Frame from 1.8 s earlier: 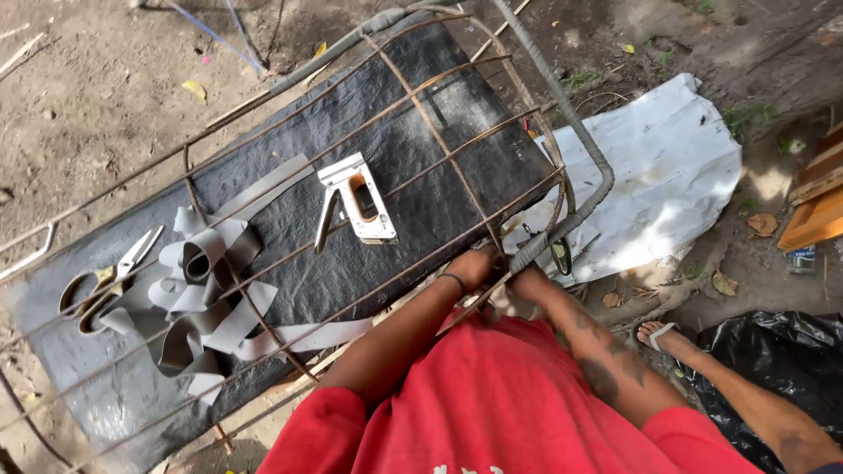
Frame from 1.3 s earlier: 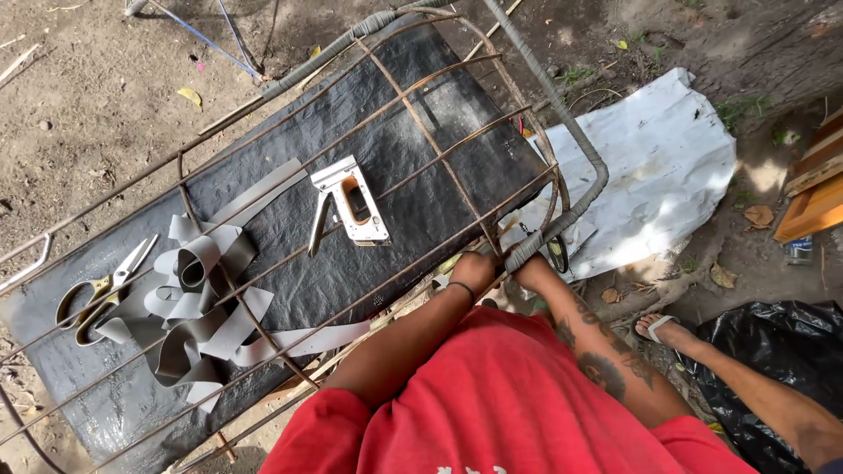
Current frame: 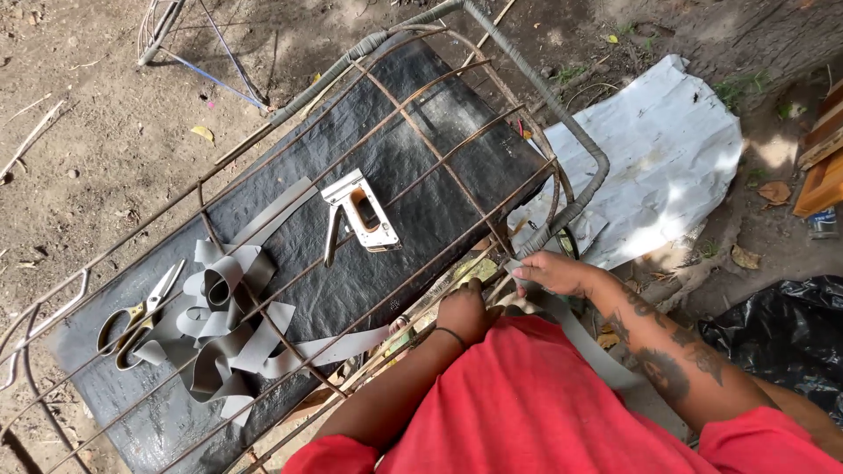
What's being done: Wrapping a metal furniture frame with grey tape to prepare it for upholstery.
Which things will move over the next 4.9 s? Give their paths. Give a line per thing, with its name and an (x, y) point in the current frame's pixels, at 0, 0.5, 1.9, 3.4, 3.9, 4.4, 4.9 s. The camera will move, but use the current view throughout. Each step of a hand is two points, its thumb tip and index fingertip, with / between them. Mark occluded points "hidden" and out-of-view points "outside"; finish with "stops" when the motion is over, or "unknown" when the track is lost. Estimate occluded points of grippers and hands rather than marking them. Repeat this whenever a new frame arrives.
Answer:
grey tape strip: (573, 329) (509, 295) (492, 252) (501, 309) (496, 263) (543, 333) (563, 356)
left hand: (504, 312)/(479, 294) (501, 309)/(479, 304) (504, 269)/(500, 270) (503, 264)/(498, 301) (503, 263)/(495, 286) (629, 456)/(645, 442) (497, 292)/(482, 287)
right hand: (513, 269)/(518, 292) (525, 280)/(537, 298) (527, 240)/(504, 281) (508, 285)/(513, 292) (508, 294)/(517, 305) (505, 282)/(503, 295) (506, 279)/(517, 299)

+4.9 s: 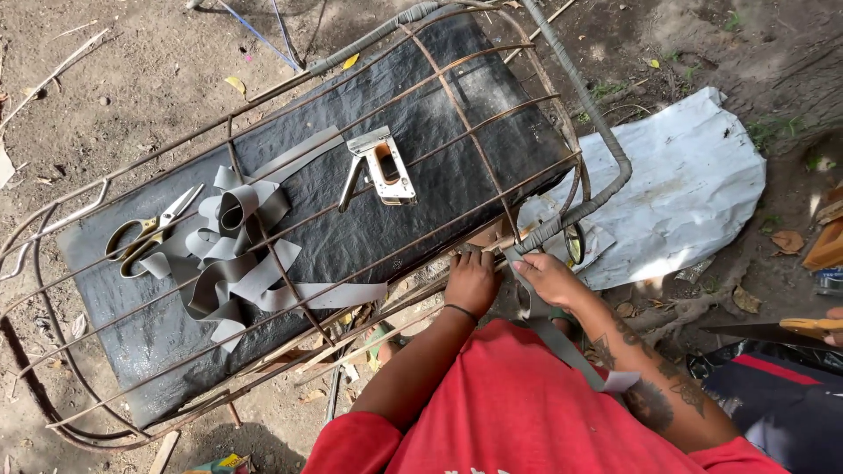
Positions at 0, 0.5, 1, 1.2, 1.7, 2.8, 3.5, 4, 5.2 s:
grey tape strip: (556, 340) (521, 319) (497, 248) (494, 235) (579, 363) (586, 403) (492, 248) (594, 350) (484, 243)
left hand: (500, 272)/(487, 265) (500, 275)/(483, 266) (503, 261)/(495, 246) (500, 234)/(497, 248) (506, 304)/(506, 281) (495, 273)/(489, 262) (495, 241)/(486, 267) (496, 283)/(493, 249) (496, 244)/(481, 270)
right hand: (513, 257)/(520, 279) (501, 264)/(513, 273) (488, 266)/(495, 282) (512, 274)/(507, 285) (505, 252)/(507, 278) (511, 286)/(511, 305) (504, 276)/(510, 271) (504, 266)/(510, 297) (500, 300)/(492, 298)

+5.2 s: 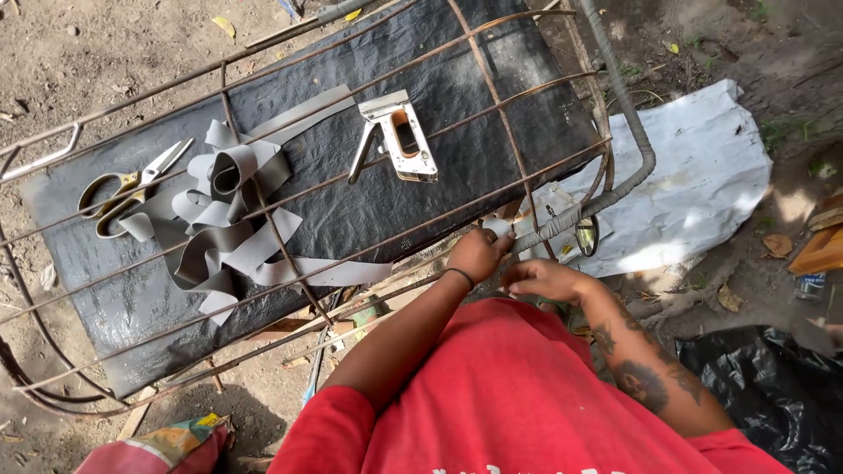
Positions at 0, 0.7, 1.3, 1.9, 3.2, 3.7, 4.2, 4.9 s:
grey tape strip: (499, 232) (582, 358) (554, 321) (493, 232) (513, 281) (495, 250) (492, 236) (531, 326)
left hand: (512, 234)/(493, 260) (492, 282)/(491, 284) (505, 283)/(488, 274) (504, 236)/(490, 260) (499, 265)/(498, 250) (506, 236)/(483, 271) (503, 243)/(484, 263) (487, 265)/(472, 262)
right hand: (509, 291)/(499, 288) (509, 261)/(511, 286) (503, 265)/(510, 265) (500, 268)/(501, 272) (510, 273)/(509, 291) (496, 258)/(505, 268) (496, 290)/(498, 298) (507, 270)/(501, 289)

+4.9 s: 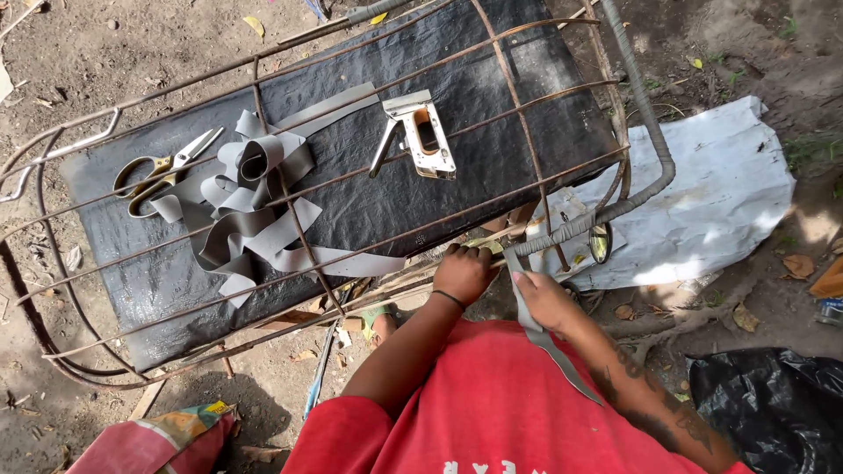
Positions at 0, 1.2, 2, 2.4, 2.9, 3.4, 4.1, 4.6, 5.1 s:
grey tape strip: (537, 329) (514, 265) (497, 291) (485, 243) (495, 270) (490, 272) (479, 238) (500, 289) (485, 270)
left hand: (498, 266)/(483, 263) (523, 318)/(506, 314) (498, 263)/(489, 279) (496, 254)/(485, 273) (472, 289)/(475, 259) (476, 285)/(475, 282) (488, 242)/(484, 249) (471, 277)/(464, 265) (493, 260)/(467, 284)
right hand: (517, 273)/(510, 291) (503, 261)/(494, 269) (486, 263)/(495, 264) (491, 271)/(497, 272) (498, 268)/(493, 286) (488, 290)/(492, 304) (503, 258)/(480, 295) (495, 277)/(495, 298) (482, 274)/(480, 267)

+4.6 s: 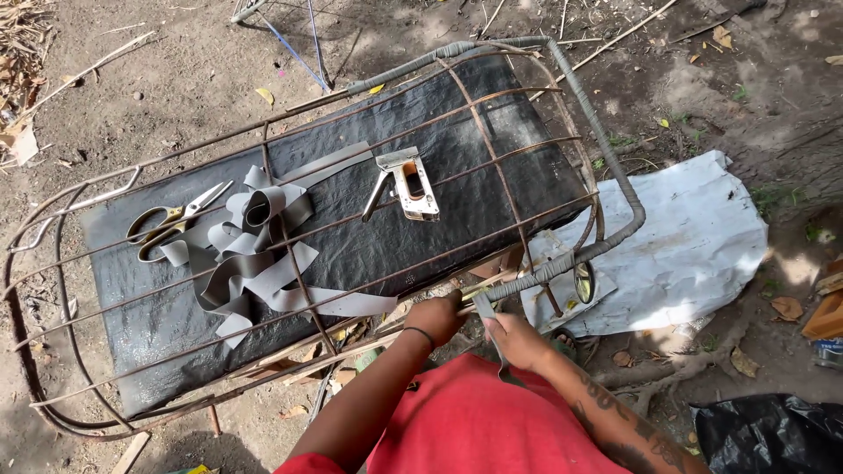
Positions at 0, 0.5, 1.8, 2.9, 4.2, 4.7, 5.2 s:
grey tape strip: (493, 329) (478, 311) (484, 334) (480, 318) (463, 335) (467, 310) (461, 291)
left hand: (464, 318)/(457, 307) (484, 300)/(461, 325) (435, 309)/(420, 330) (295, 358)/(306, 370) (451, 327)/(452, 315) (470, 286)/(473, 328) (471, 300)/(463, 311)
right hand: (487, 317)/(488, 339) (475, 315)/(473, 309) (472, 309)/(473, 330) (468, 310)/(476, 336) (462, 317)/(468, 333) (461, 304)/(453, 297) (487, 303)/(455, 338)

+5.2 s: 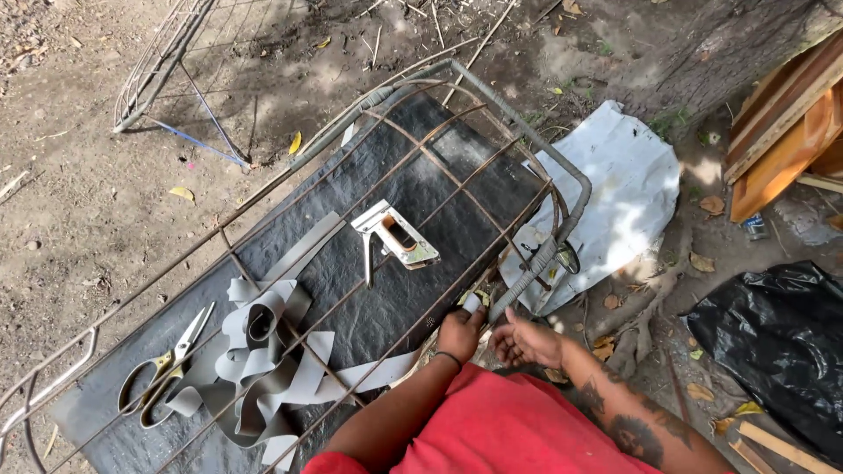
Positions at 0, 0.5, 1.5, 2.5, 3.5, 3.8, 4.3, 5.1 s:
grey tape strip: (472, 304) (495, 349) (484, 318) (492, 332) (486, 321) (484, 310) (484, 323) (476, 326)
left hand: (486, 308)/(480, 321) (472, 353)/(481, 332) (478, 305)/(486, 329) (487, 340)/(469, 323) (478, 312)/(483, 327) (478, 314)/(476, 318) (469, 323)/(468, 321) (474, 319)/(460, 316)
right hand: (505, 306)/(490, 349) (482, 328)/(488, 344) (469, 309)/(470, 299) (492, 326)/(504, 349) (477, 315)/(485, 306) (478, 318)/(481, 315) (492, 324)/(489, 320) (481, 323)/(491, 338)

